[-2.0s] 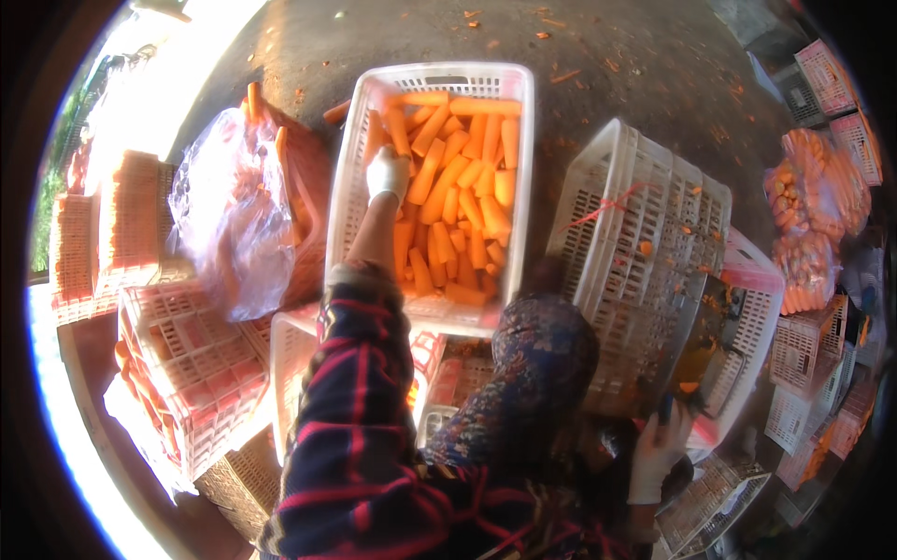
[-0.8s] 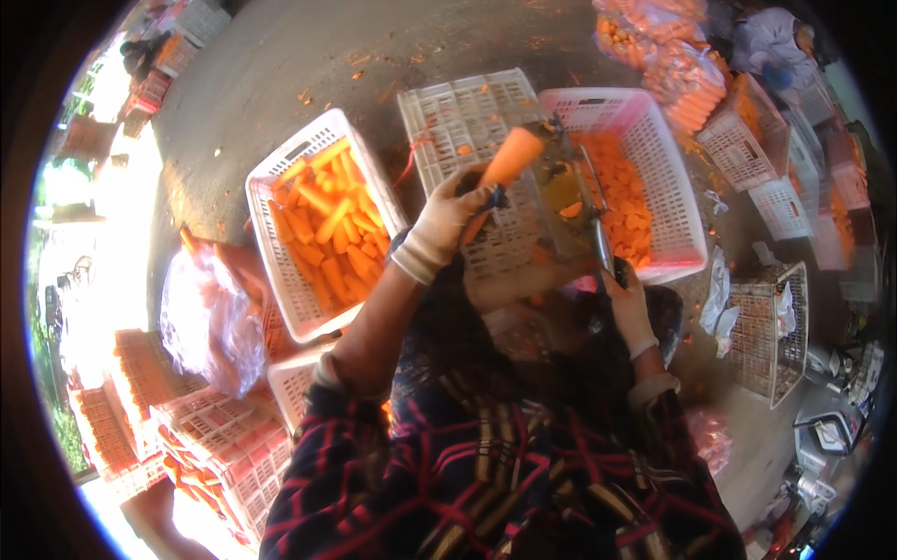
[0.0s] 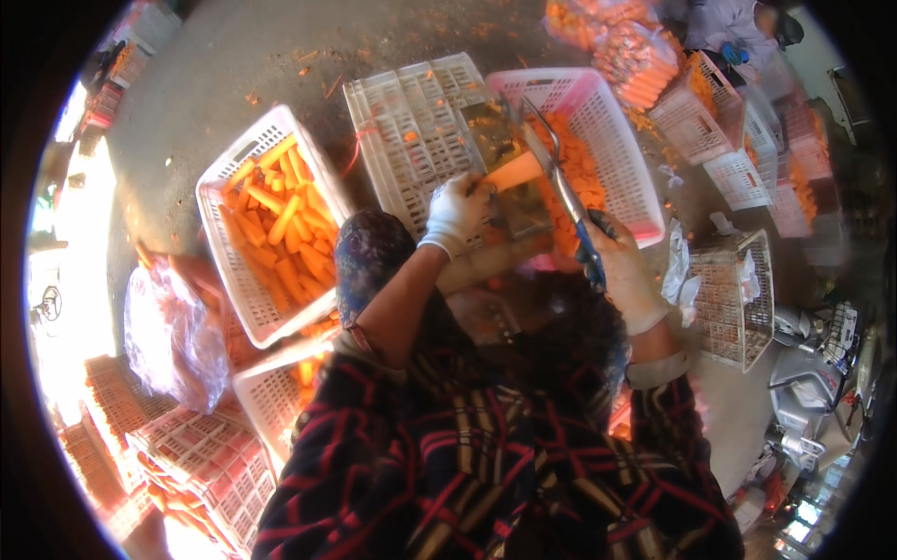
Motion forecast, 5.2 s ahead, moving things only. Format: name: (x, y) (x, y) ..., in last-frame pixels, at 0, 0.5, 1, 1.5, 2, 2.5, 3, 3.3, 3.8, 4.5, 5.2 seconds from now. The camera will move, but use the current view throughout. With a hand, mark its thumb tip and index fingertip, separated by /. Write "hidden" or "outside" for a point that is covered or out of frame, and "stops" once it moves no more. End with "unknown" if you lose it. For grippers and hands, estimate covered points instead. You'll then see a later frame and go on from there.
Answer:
blue-handled lever cutter blade: (566, 193) (555, 217) (551, 215) (551, 217) (551, 220) (553, 219) (552, 219) (552, 213) (553, 213) (559, 187) (554, 218)
left hand: (490, 186)/(484, 180) (494, 186)/(487, 177) (496, 184)/(486, 182) (496, 181)/(487, 171) (498, 175)/(485, 163) (499, 172)/(489, 160) (493, 174)/(485, 161) (483, 181)/(479, 176) (487, 182)/(482, 174) (495, 180)/(491, 170) (501, 178)/(497, 167)
right hand: (585, 221)/(581, 224) (563, 246)/(565, 240) (562, 248)/(561, 242) (558, 240)/(559, 233) (559, 240)/(557, 235) (560, 242)/(560, 234) (556, 242)/(559, 235) (562, 237)/(559, 233) (560, 238)/(559, 234) (573, 233)/(569, 225) (563, 239)/(559, 235)

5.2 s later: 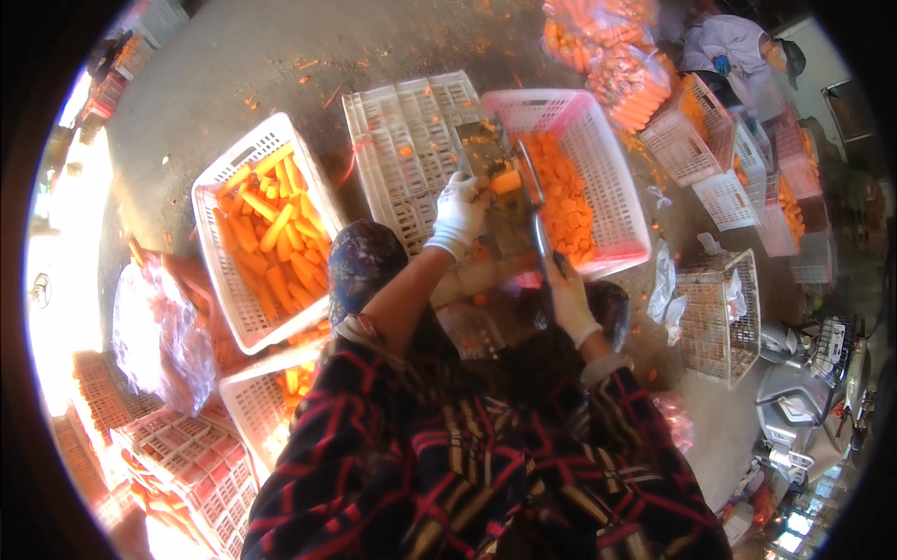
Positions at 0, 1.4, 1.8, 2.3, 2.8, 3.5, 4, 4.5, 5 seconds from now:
long peeled carrot: (276, 227) (276, 227) (276, 227) (276, 227) (276, 227) (267, 206) (297, 162) (488, 190) (492, 193)
blue-handled lever cutter blade: (541, 234) (541, 230) (539, 235) (541, 233) (546, 237) (568, 250) (562, 259) (553, 217) (549, 217)
left hand: (490, 194)/(487, 182) (492, 190)/(495, 179) (497, 187)/(499, 178) (508, 191)/(509, 178) (277, 325)/(275, 317) (275, 202)/(256, 218) (295, 188)/(297, 176) (464, 199)/(456, 188) (468, 201)/(461, 190)
right hand: (549, 254)/(546, 251) (548, 264)/(549, 248) (551, 258)/(547, 254) (546, 259)/(546, 252) (554, 254)/(549, 257) (561, 299)/(561, 279) (559, 287)/(560, 280) (563, 255)/(558, 242) (559, 260)/(553, 249)

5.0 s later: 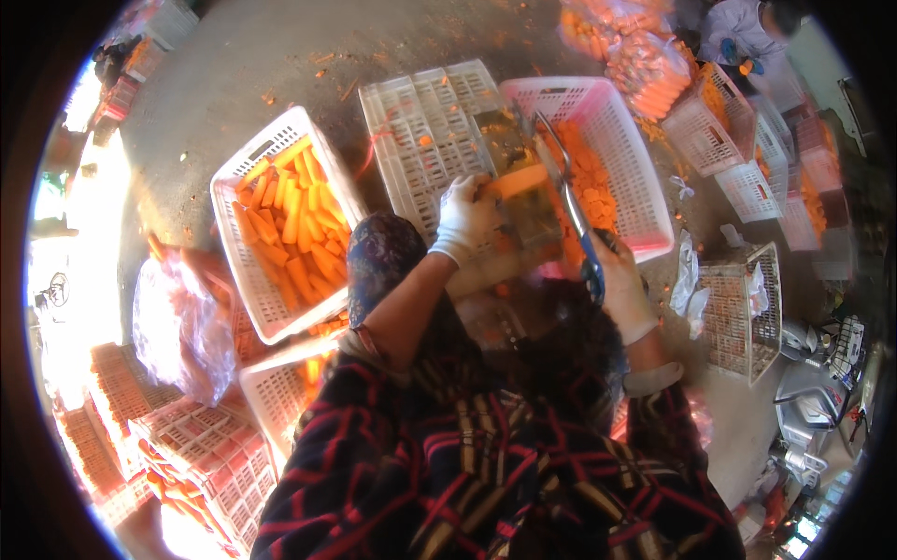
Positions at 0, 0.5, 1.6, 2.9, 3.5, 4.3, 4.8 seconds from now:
blue-handled lever cutter blade: (573, 207) (576, 206) (569, 223) (564, 228) (573, 211) stops
left hand: (492, 191)/(485, 180) (500, 188)/(493, 176) (506, 183)/(500, 169) (512, 174)/(501, 154) (508, 179)/(500, 167) (513, 179)/(504, 166) (517, 177)/(508, 164)

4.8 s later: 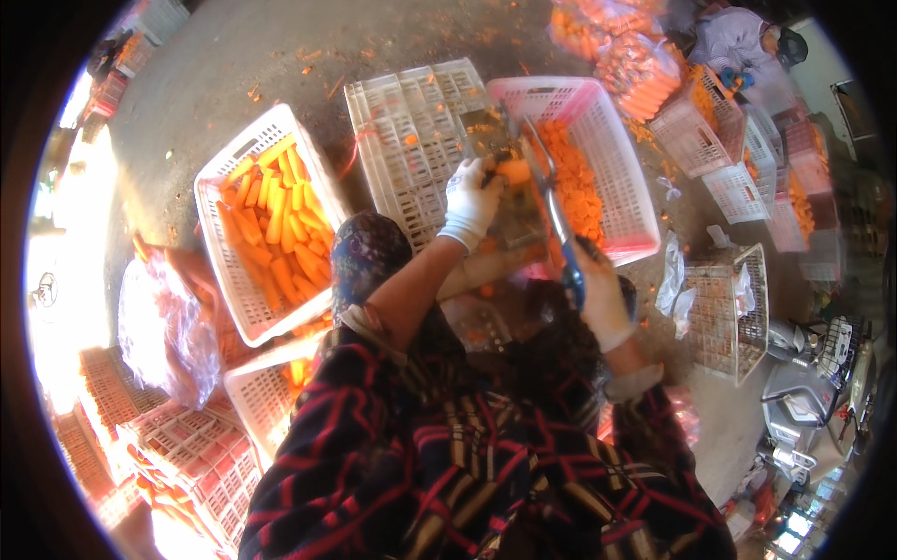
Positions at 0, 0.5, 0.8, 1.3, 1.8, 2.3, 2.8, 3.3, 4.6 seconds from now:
blue-handled lever cutter blade: (555, 213) (560, 214) (552, 227) (550, 229) (549, 228) (549, 230) (553, 219) (551, 222) (577, 236)
left hand: (503, 178)/(494, 164) (507, 179)/(497, 166) (513, 174)/(504, 161) (513, 171)/(504, 160) (512, 171)/(507, 159) (516, 168)/(511, 156) (519, 172)/(518, 158) (526, 170)/(517, 152) (287, 239)/(277, 235)
right hand: (565, 255)/(562, 242) (569, 264)/(562, 235) (557, 267)/(557, 245) (553, 265)/(549, 250) (553, 262)/(551, 247) (552, 269)/(552, 247) (565, 245)/(556, 252) (553, 258)/(549, 250) (565, 289)/(568, 273)

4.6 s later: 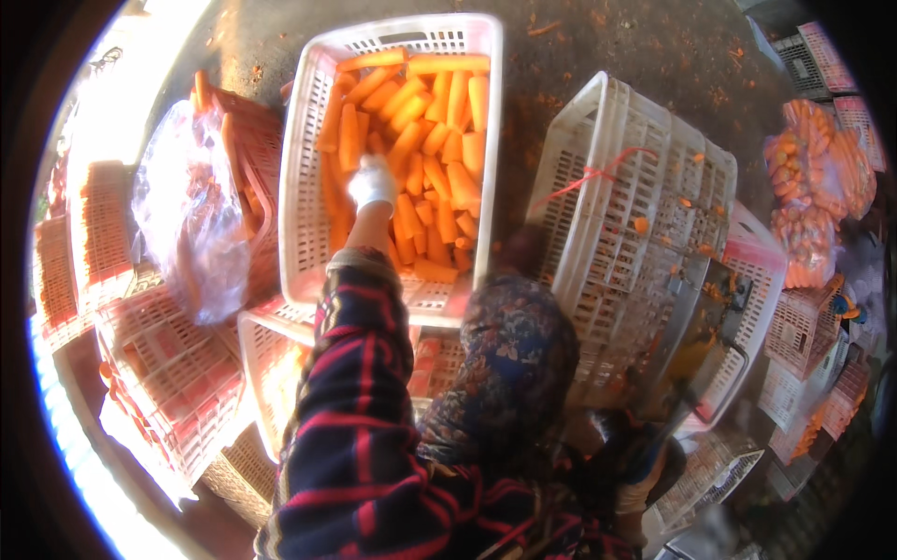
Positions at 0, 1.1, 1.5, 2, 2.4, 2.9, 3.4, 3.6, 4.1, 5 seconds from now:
long slender peeled carrot: (397, 155) (669, 357) (671, 351) (683, 354) (689, 360) (695, 363) (696, 363) (690, 359) (697, 363) (701, 358)
blue-handled lever cutter blade: (678, 412) (705, 421) (674, 402) (671, 395) (681, 401) (673, 400) (672, 401) (698, 422) (697, 411) (680, 417)
left hand: (388, 180)/(377, 165) (629, 330)/(632, 305) (636, 323)/(636, 299) (651, 330)/(649, 303) (658, 337)/(661, 311) (663, 340)/(669, 315) (668, 338)/(676, 314) (668, 340)/(673, 313) (675, 347)/(680, 319) (682, 347)/(693, 320)
right hand: (636, 446)/(648, 434) (681, 456)/(692, 432) (661, 431)/(660, 414) (656, 423)/(661, 405) (664, 434)/(662, 419) (649, 430)/(664, 412) (646, 434)/(659, 413) (679, 459)/(672, 447) (674, 449)/(668, 434) (666, 445)/(659, 436)

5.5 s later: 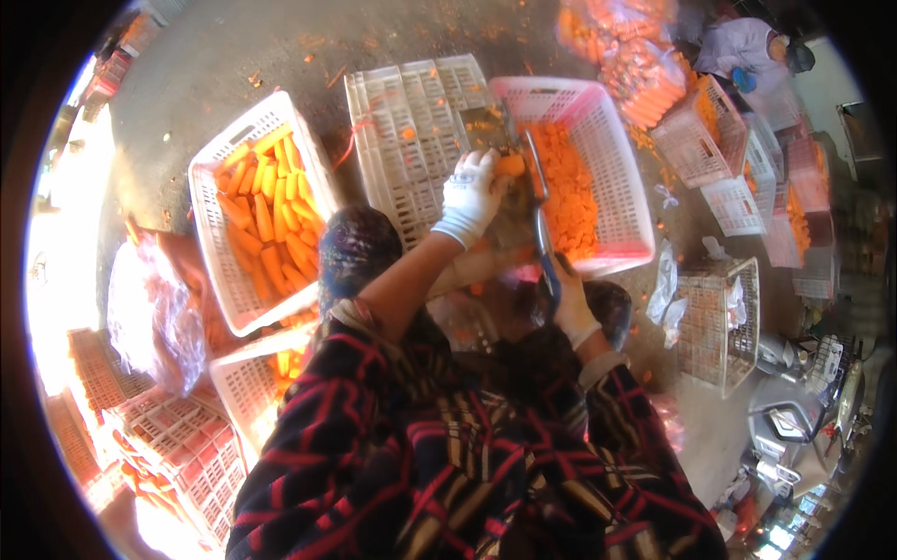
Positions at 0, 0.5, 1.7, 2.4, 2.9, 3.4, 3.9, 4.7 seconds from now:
blue-handled lever cutter blade: (541, 231) (548, 214) (549, 214) (541, 233) (544, 231) (547, 225) (551, 201) (543, 236)
left hand: (506, 182)/(493, 153) (487, 180)/(475, 165) (503, 175)/(491, 159) (503, 171)/(490, 156) (507, 169)/(497, 157) (508, 165)/(497, 149) (507, 167)/(499, 154) (509, 167)/(505, 152)
right hand: (552, 254)/(542, 260) (560, 269)/(552, 239) (568, 243)/(556, 256) (549, 255)/(541, 260) (554, 256)/(542, 261) (558, 253)/(548, 254) (574, 236)/(550, 244) (549, 256)/(541, 262)

